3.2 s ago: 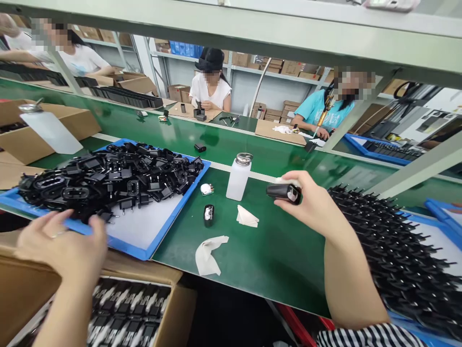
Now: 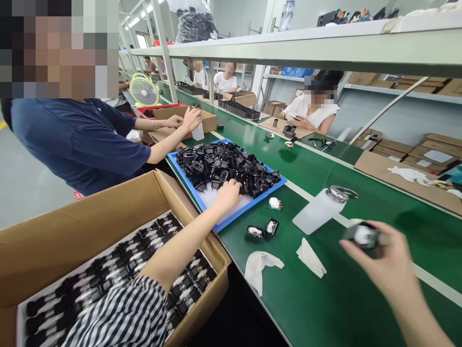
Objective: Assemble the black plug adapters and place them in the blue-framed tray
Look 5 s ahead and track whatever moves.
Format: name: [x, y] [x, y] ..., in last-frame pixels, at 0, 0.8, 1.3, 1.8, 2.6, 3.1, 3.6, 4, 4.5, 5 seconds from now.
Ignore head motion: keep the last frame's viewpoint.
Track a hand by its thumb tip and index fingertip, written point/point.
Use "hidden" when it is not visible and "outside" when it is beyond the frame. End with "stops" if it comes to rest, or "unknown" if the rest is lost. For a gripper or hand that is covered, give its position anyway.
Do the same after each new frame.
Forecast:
black plug adapter housing: [254, 233] [254, 233] [255, 232] [255, 235] [253, 236] [254, 235] [233, 231] stops
black plug adapter housing: [271, 228] [271, 228] hidden hidden hidden hidden [268, 230] [272, 232] [287, 231] [275, 232]
black adapter cover with prongs: hidden [253, 208] [259, 228] [256, 230] [256, 231] [259, 229] hidden hidden hidden hidden
black adapter cover with prongs: hidden hidden hidden hidden hidden hidden hidden [255, 206] [268, 225] [273, 230]
left hand: [239, 195]/[241, 187] [251, 214]/[252, 216] [254, 239]/[254, 224] [254, 241]/[253, 229] [249, 247]/[247, 231] [241, 240]/[243, 229] [245, 195]/[241, 197] [253, 208]/[253, 207] [269, 232]/[270, 222] [266, 239]/[268, 229]
right hand: [341, 239]/[360, 222] [271, 216]/[265, 211] [259, 233]/[255, 226] [254, 237]/[251, 228] [260, 237]/[260, 229] [258, 235]/[260, 230] [257, 224]/[259, 214] [273, 236]/[265, 220] [276, 232]/[271, 213] [268, 231]/[263, 227]

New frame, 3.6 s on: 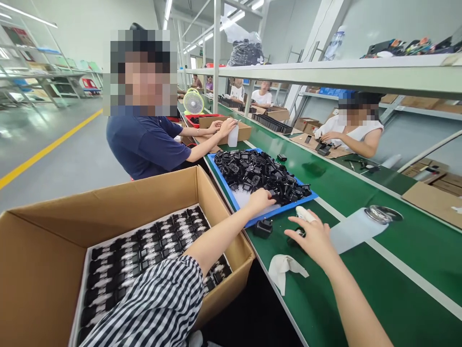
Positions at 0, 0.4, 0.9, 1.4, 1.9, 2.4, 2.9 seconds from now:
black plug adapter housing: [296, 237] [299, 241] [317, 242] [303, 241] [303, 239] [304, 240] [309, 239]
black adapter cover with prongs: hidden [288, 210] [300, 230] [302, 238] [303, 236] [305, 238] [310, 237]
left hand: [276, 201]/[271, 202] [286, 211]/[286, 210] [301, 235]/[301, 228] [294, 244]/[296, 235] [294, 247]/[299, 229] [301, 249]/[292, 239] unknown
right hand: [286, 228]/[288, 220] [301, 244]/[293, 228] [305, 240]/[300, 222] [296, 238]/[290, 233] [299, 239]/[295, 234] [301, 242]/[294, 234] [300, 241]/[296, 242]

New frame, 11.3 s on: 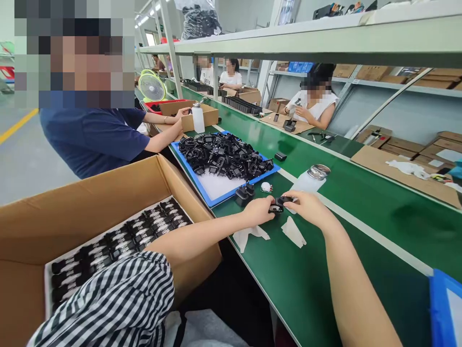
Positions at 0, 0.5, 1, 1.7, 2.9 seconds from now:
black adapter cover with prongs: [286, 200] [294, 198] [274, 203] hidden hidden
right hand: [288, 202]/[282, 200] [294, 201]/[290, 200] [278, 208]/[273, 205] [333, 177]/[341, 174] [323, 229]/[355, 224]

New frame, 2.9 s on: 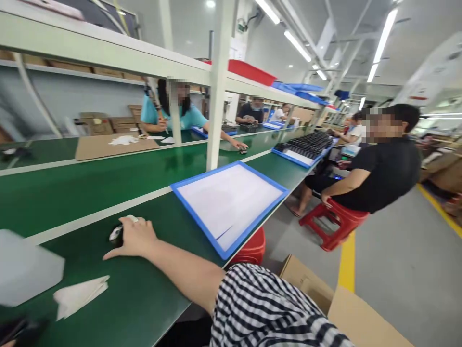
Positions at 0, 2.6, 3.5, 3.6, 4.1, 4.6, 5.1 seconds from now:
black plug adapter housing: hidden [29, 325] [36, 320] [39, 316] [25, 321] outside outside
right hand: [102, 255]/[118, 218] [125, 236]/[137, 229] [35, 336]/[26, 330] [40, 332]/[32, 326] [33, 339]/[23, 336] outside outside

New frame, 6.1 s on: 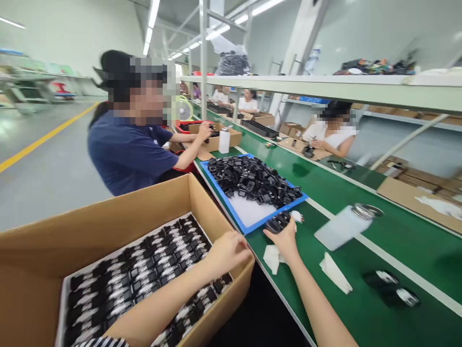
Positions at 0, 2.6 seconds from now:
black plug adapter housing: [279, 223] outside
black plug adapter housing: [284, 219] outside
black plug adapter housing: [273, 227] outside
right hand: [265, 227]/[286, 211] outside

